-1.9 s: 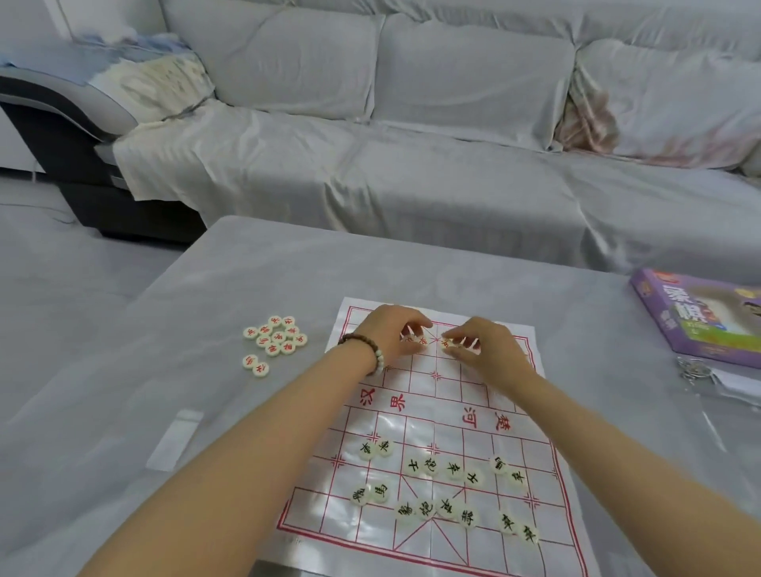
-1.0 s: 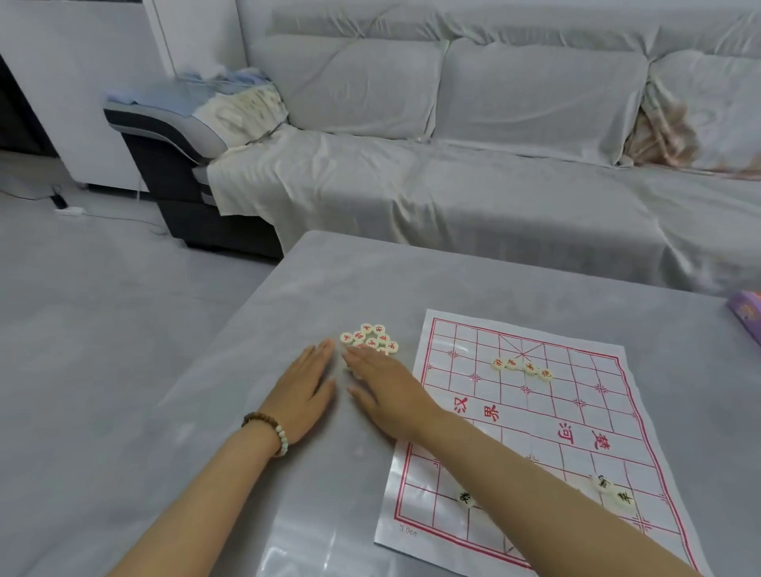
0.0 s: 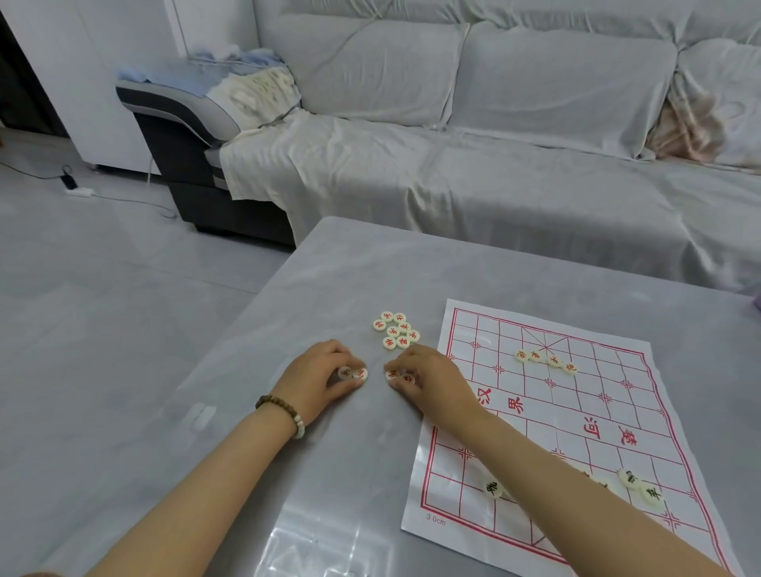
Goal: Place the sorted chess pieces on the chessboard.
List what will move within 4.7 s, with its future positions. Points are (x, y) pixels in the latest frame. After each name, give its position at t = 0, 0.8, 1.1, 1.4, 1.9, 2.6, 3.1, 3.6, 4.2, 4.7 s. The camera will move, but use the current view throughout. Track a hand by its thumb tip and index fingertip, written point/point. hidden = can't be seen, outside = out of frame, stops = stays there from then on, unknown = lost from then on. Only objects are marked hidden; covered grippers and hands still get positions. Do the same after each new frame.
pair of red-marked chess pieces: (352, 374) (521, 374) stops
pair of red-marked chess pieces: (398, 376) (563, 383) stops
pair of red-marked chess pieces: hidden hidden hidden hidden hidden (336, 385) (337, 382) (339, 381) (358, 371) (489, 334)
pair of red-marked chess pieces: hidden hidden hidden hidden hidden (400, 386) (400, 386) (400, 386) (400, 387) (592, 349)
left hand: (365, 375)/(366, 364) (536, 374)/(532, 359) (535, 371)/(529, 350) (444, 336)/(426, 311) (387, 368)/(376, 322) (353, 394)/(346, 365) (352, 383)/(347, 374) (352, 379)/(348, 373) (370, 373)/(369, 362) (506, 336)/(505, 325)
right hand: (389, 372)/(382, 358) (558, 384)/(550, 371) (555, 378)/(548, 363) (499, 353)/(493, 340) (400, 357)/(400, 323) (381, 347)/(385, 327) (355, 345)/(353, 343) (371, 333)/(366, 333) (391, 386)/(386, 371) (582, 350)/(579, 340)

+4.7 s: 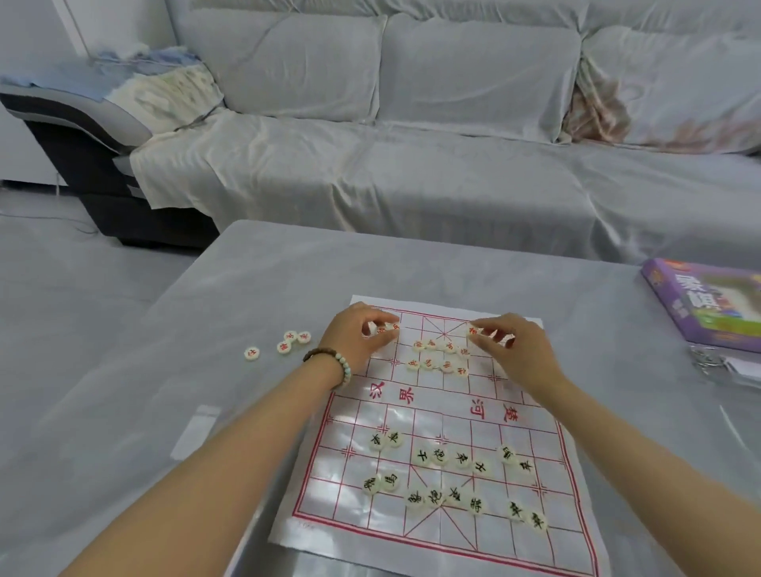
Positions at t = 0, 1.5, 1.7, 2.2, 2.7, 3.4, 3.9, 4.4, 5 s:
pair of red-marked chess pieces: (384, 327) (413, 324) (413, 324) (413, 324) (413, 324) (413, 324) (413, 324) (413, 324) hidden
pair of red-marked chess pieces: (480, 332) (459, 332) (459, 332) (459, 332) (459, 332) (459, 332) (459, 332) (459, 332) hidden
pair of red-marked chess pieces: hidden (279, 349) (280, 350) (300, 346) (392, 338) (395, 347) (395, 347) (395, 347) hidden
pair of red-marked chess pieces: (297, 337) (316, 344) (314, 345) (358, 345) (488, 340) (494, 363) (494, 363) (494, 363) hidden
black-marked soldier chess piece: (526, 465) (526, 465) (526, 465) (526, 465) (526, 465) (526, 465) hidden hidden (571, 468)
left hand: (398, 328)/(399, 317) (285, 352)/(287, 321) (293, 345)/(293, 327) (311, 346)/(314, 337) (402, 338)/(402, 324) (390, 429)/(368, 379) (386, 456)/(365, 387) (478, 491)/(453, 425) (552, 523)/(534, 453)
right hand: (471, 334)/(470, 324) (305, 349)/(300, 338) (306, 345)/(300, 339) (349, 347)/(344, 337) (479, 341)/(475, 329) (536, 447)/(512, 420) (508, 471)/(500, 431) (483, 447)/(483, 430) (562, 471)/(568, 454)

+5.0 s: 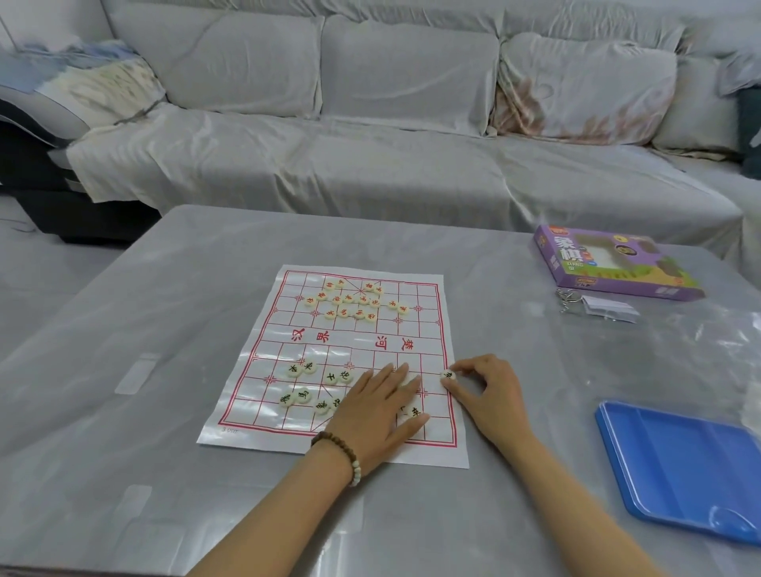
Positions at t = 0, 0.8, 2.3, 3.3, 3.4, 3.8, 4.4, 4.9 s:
black-marked soldier chess piece: (402, 405) (402, 405) (402, 407) (351, 364) stops
black-marked soldier chess piece: (416, 411) (416, 411) (416, 411) (416, 411) (416, 411) (417, 412) (351, 365) (303, 358)
left hand: (425, 408)/(420, 366) (392, 404)/(396, 363) (361, 406)/(361, 359) (316, 401)/(321, 352) (316, 401)/(321, 351) (321, 403)/(320, 353) (298, 412)/(303, 359) (251, 397)/(265, 355)
right hand: (443, 378)/(448, 366) (424, 383)/(421, 368) (396, 413)/(393, 395) (342, 367)/(349, 354) (349, 360)/(354, 344) (413, 413)/(408, 397) (347, 371)/(346, 357) (295, 360)/(301, 348)

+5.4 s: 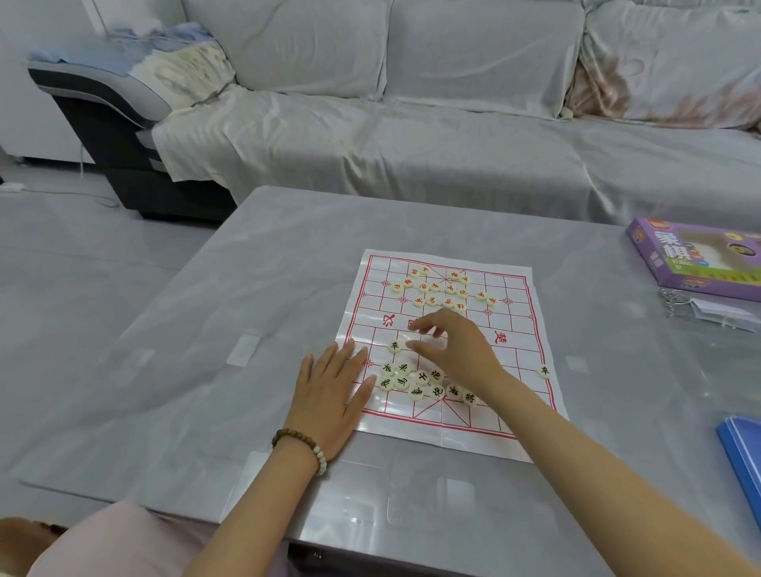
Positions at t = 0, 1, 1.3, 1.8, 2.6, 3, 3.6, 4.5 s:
black-marked chariot chess piece: hidden (342, 389) (340, 390) (328, 400) stops
black-marked chariot chess piece: hidden hidden (377, 408) (379, 413) (419, 399) (561, 433) (564, 446) hidden
left hand: (370, 380)/(365, 337) (351, 414)/(342, 386) (346, 404)/(344, 381) (345, 407)/(329, 391) (368, 398)/(357, 377) (526, 453)/(517, 407) (540, 464)/(536, 417) (418, 415)/(394, 356)
right hand: (405, 342)/(408, 326) (387, 363)/(385, 357) (370, 405)/(370, 403) (372, 416)/(372, 401) (415, 408)/(412, 389) (558, 442)/(556, 425) (556, 454)/(557, 432) (485, 401)/(480, 378)

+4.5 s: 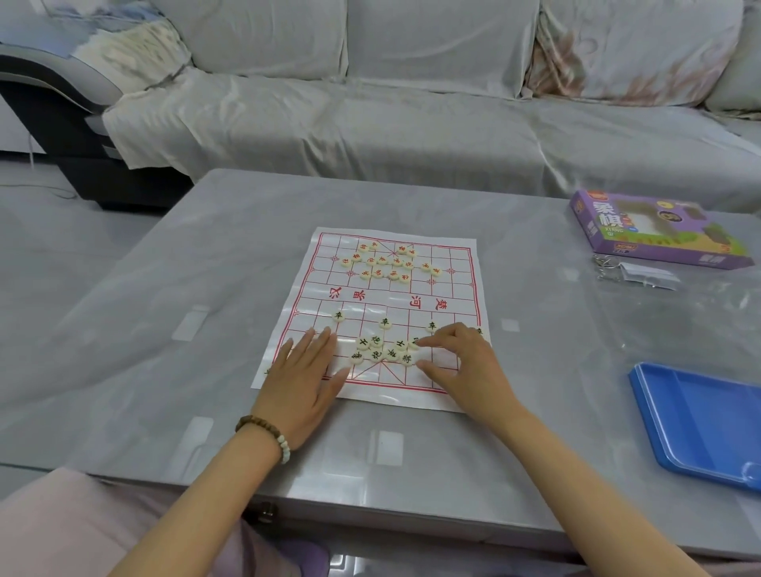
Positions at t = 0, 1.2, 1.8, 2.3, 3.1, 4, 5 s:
left hand: (345, 371)/(335, 324) (263, 320)/(275, 300) (260, 318)/(275, 298) (267, 317)/(273, 299) (335, 356)/(333, 342) (352, 348)/(348, 317) (380, 355)/(383, 332)
right hand: (417, 360)/(414, 340) (296, 314)/(290, 303) (290, 308)/(295, 295) (306, 302)/(306, 286) (351, 360)/(347, 346) (357, 336)/(353, 318) (417, 357)/(421, 343)

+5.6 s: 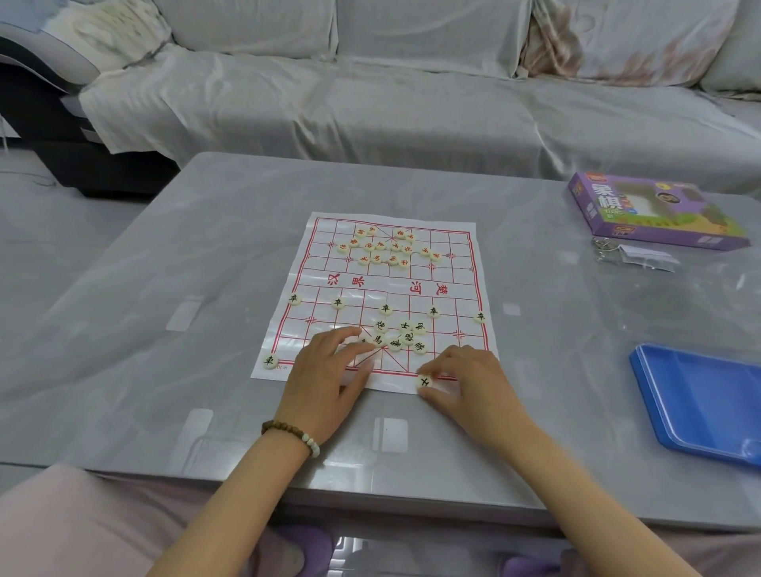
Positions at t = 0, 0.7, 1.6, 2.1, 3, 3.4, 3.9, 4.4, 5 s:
black-marked advisor chess piece: (424, 381) (409, 374) stops
black-marked advisor chess piece: (405, 326) (405, 326) (406, 326) (378, 328) (351, 368) (350, 366) (351, 367) (351, 368) hidden
left hand: (376, 359)/(374, 343) (373, 397)/(384, 355) (367, 394)/(372, 348) (335, 386)/(334, 340) (286, 364)/(270, 342) (280, 359)/(268, 344) (282, 356)/(272, 346) (338, 339)/(331, 323) (399, 349)/(395, 317)
right hand: (419, 380)/(414, 365) (406, 376)/(412, 366) (397, 318)/(407, 312) (372, 327)/(379, 325) (344, 369)/(348, 359) (345, 367)/(351, 354) (348, 366)/(352, 355) (420, 326)/(418, 311) (400, 342)/(400, 327)

